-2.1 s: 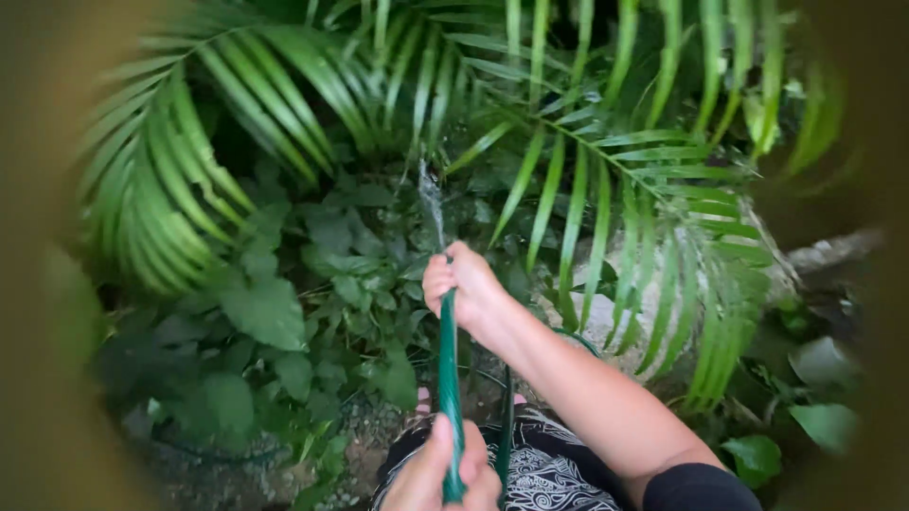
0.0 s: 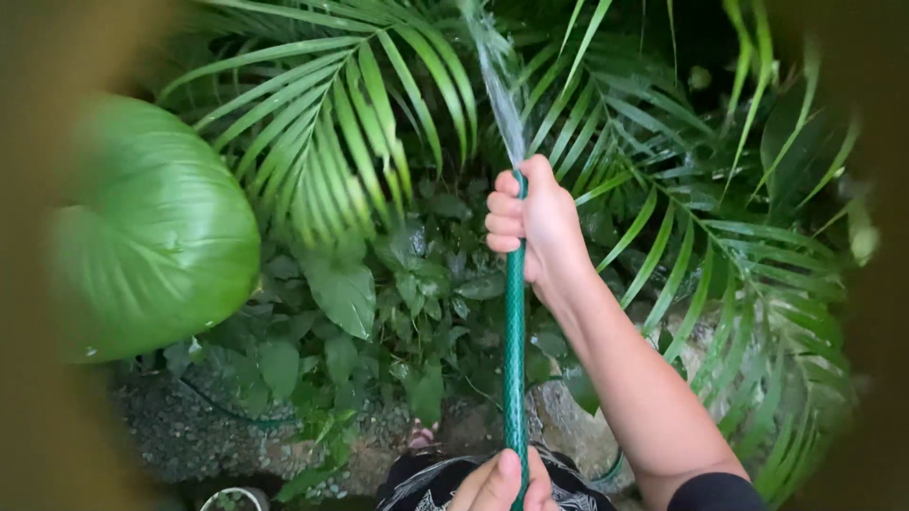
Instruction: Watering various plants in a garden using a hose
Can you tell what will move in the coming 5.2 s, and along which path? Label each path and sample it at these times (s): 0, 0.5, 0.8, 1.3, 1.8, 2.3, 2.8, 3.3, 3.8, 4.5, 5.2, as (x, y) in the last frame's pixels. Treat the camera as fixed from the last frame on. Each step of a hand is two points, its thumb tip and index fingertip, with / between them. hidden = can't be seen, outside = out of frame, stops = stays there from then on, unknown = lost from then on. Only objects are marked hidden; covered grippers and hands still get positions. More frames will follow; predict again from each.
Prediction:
green garden hose: (514, 341) (539, 307) (571, 298) (619, 289) (682, 263) (629, 260) (629, 223) (704, 201) (587, 252) (495, 286) (476, 298)
right hand: (516, 170)/(518, 192) (596, 95)/(588, 127) (654, 55)/(641, 92) (738, 17)/(729, 65) outside/(865, 8) outside/(721, 7) outside outside outside (524, 80)/(517, 111) (495, 78)/(492, 110)

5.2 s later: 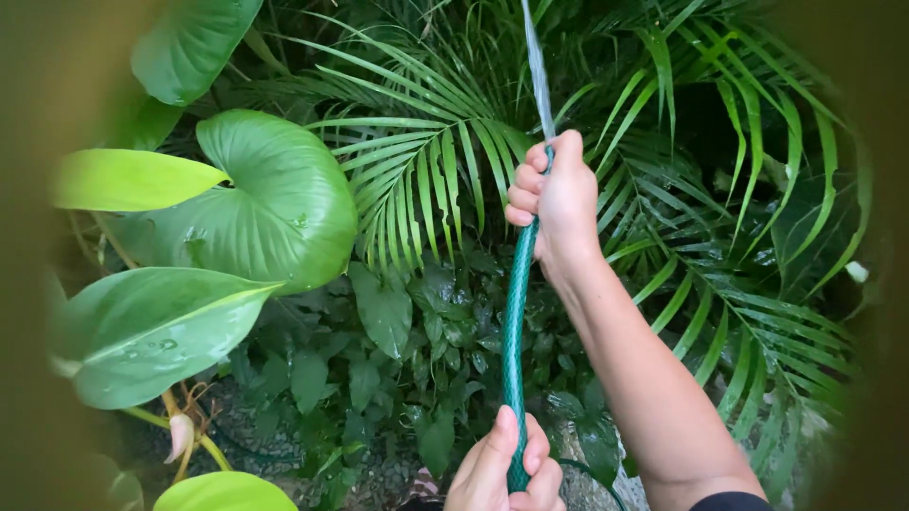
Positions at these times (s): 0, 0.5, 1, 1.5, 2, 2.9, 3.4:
green garden hose: (514, 309) (512, 309) (502, 317) (497, 317) (509, 324) (529, 325) (518, 316)
left hand: (504, 408)/(532, 465) (507, 412)/(537, 467) (501, 417)/(532, 468) (500, 409)/(531, 460) (507, 414)/(539, 464) (523, 416)/(552, 468) (509, 422)/(539, 472)
right hand: (550, 143)/(546, 165) (548, 133)/(541, 158) (516, 147)/(511, 171) (506, 159)/(502, 180) (526, 166)/(523, 187) (570, 169)/(564, 189) (562, 137)/(555, 164)

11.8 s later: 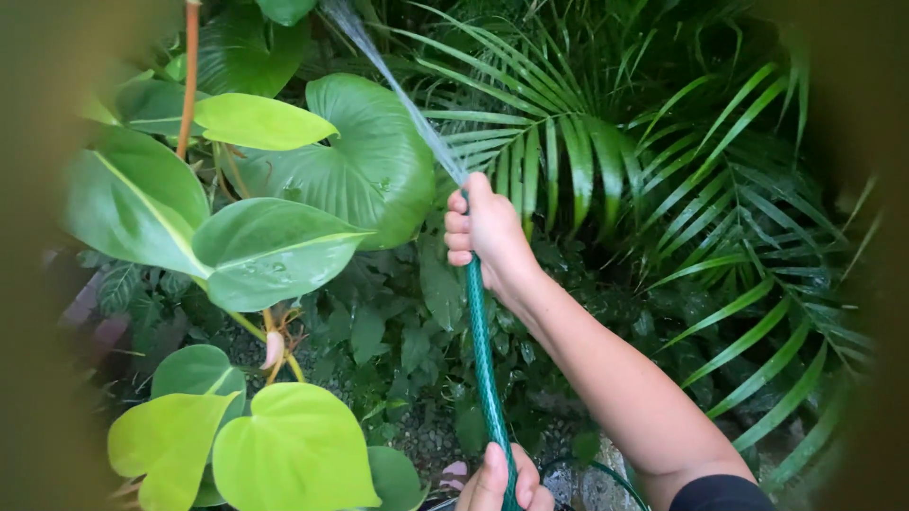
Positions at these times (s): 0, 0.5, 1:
green garden hose: (480, 348) (515, 310) (545, 379)
right hand: (464, 188)/(465, 204) (531, 119)/(530, 142) (607, 254)/(603, 271)

